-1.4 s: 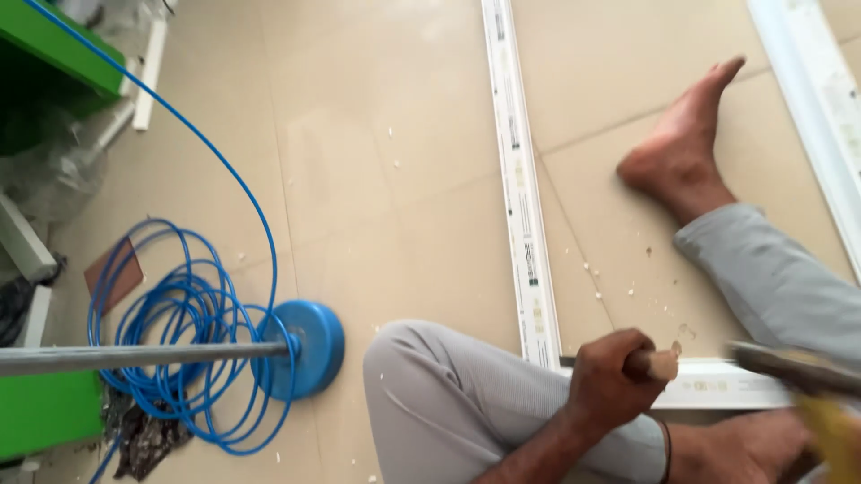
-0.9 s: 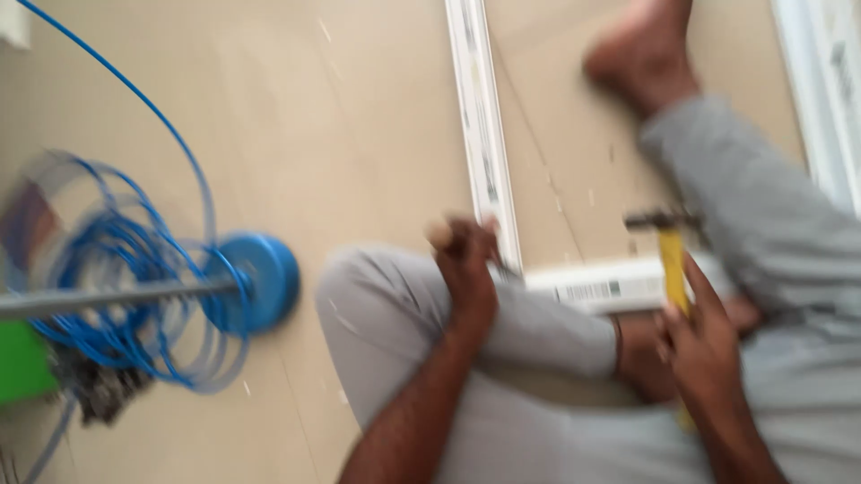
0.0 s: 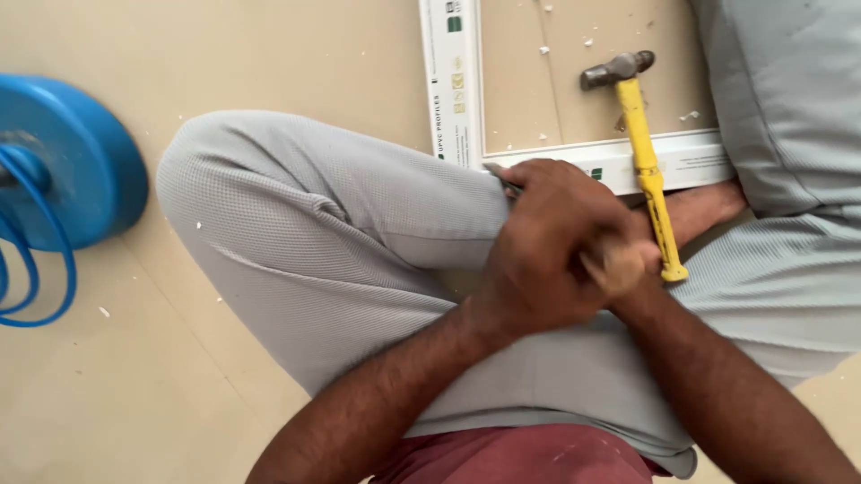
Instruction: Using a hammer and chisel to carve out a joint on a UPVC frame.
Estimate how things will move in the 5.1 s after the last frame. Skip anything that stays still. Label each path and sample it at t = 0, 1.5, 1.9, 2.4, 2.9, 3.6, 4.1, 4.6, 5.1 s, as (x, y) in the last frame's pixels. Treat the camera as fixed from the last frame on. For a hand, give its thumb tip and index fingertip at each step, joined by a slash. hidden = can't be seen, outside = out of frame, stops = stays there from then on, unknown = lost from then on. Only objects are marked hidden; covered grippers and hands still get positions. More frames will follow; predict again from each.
yellow-handled ball-peen hammer: (642, 151) (642, 151) (642, 151) (642, 151) (642, 151) (793, 193) outside (841, 369) outside
wooden-handled chisel: (552, 222) (519, 210) (476, 82) (569, 144) (554, 143) (604, 192) (590, 210) (593, 206) (600, 198)
left hand: (659, 252)/(621, 220) (594, 225)/(573, 224) (545, 32)/(526, 53) (655, 202)/(643, 137) (675, 142)/(606, 145) (695, 204)/(666, 184) (682, 248)/(667, 231) (684, 238)/(657, 218) (698, 229)/(669, 206)
right hand: (545, 231)/(528, 187) (535, 200)/(518, 149) (511, 120)/(523, 131) (600, 178)/(565, 107) (641, 153)/(653, 98) (754, 225)/(803, 179) outside (807, 371)/(807, 384) (837, 354)/outside

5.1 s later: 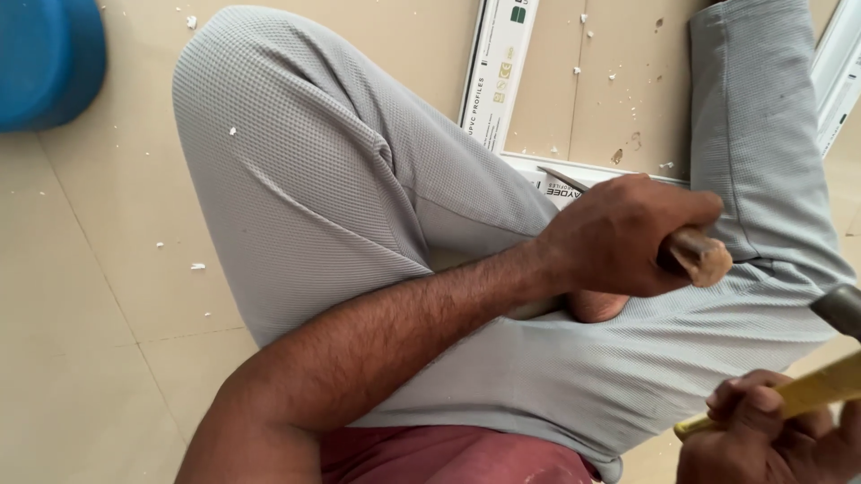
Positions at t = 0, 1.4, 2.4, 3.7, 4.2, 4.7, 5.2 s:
yellow-handled ball-peen hammer: (805, 391) (825, 437) (675, 281) (721, 292) (769, 408) (727, 279) (663, 178)
wooden-handled chisel: (627, 219) (624, 215) (652, 231) (625, 190) (630, 199) (553, 118) (641, 136)
left hand: (710, 265)/(696, 239) (702, 248)/(678, 222) (707, 290)/(714, 230) (680, 224)/(683, 193) (709, 223)/(690, 204) (641, 120)/(595, 127) (663, 186)/(687, 117)
right hand: (773, 390)/(812, 391) (749, 364)/(785, 337) (655, 291)/(677, 254) (697, 317)/(707, 298) (742, 362)/(732, 359) (689, 284)/(743, 237) (618, 198)/(646, 149)

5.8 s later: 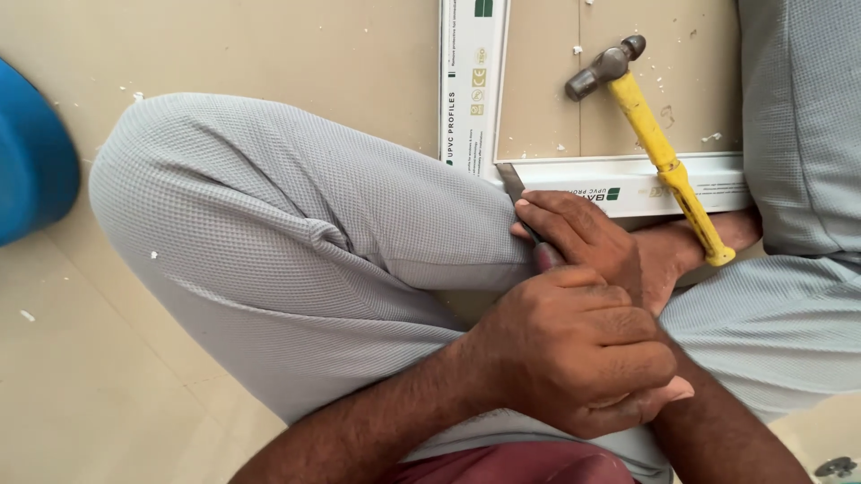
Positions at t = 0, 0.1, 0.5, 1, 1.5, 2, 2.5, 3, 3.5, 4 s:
wooden-handled chisel: (545, 255) (544, 252) (543, 75) (608, 116) (585, 88) (548, 94) (585, 224) (554, 252) (563, 239) (697, 141)
left hand: (684, 395)/(633, 373) (680, 384)/(630, 365) (690, 34)/(657, 23) (766, 177)/(734, 76) (742, 117)/(686, 97) outside/(623, 23) (683, 246)/(668, 209) (672, 366)/(617, 357) (723, 338)/(665, 313) outside
right hand: (532, 241)/(520, 205) (527, 238)/(518, 200) (544, 138)/(542, 117) (550, 157)/(557, 120) (542, 138)/(543, 111) (533, 123)/(532, 113) (530, 200)/(529, 172) (532, 236)/(523, 198) (553, 206)/(536, 169) (582, 195)/(583, 177)

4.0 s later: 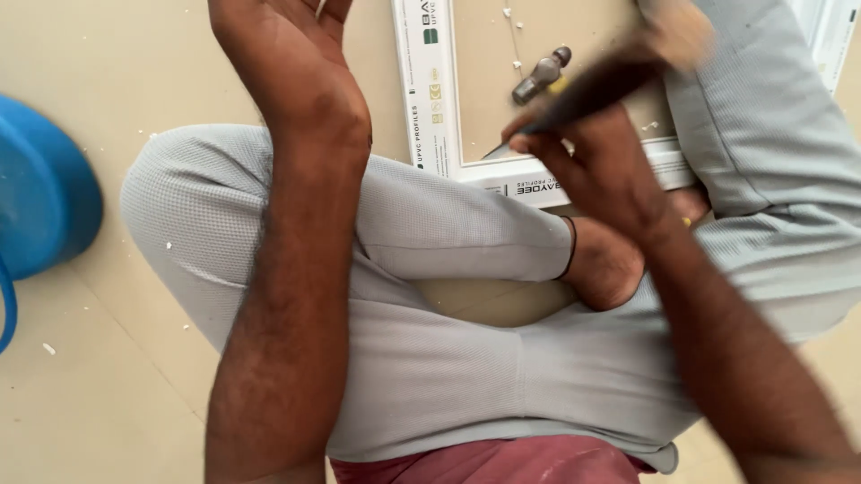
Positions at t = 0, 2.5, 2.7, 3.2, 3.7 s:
wooden-handled chisel: (585, 94) (587, 150) (579, 159) (577, 159) (575, 170)
right hand: (509, 153)/(512, 143) (517, 143)/(529, 133) (508, 147)/(519, 143) (507, 150)/(515, 149) (494, 159)/(498, 152)

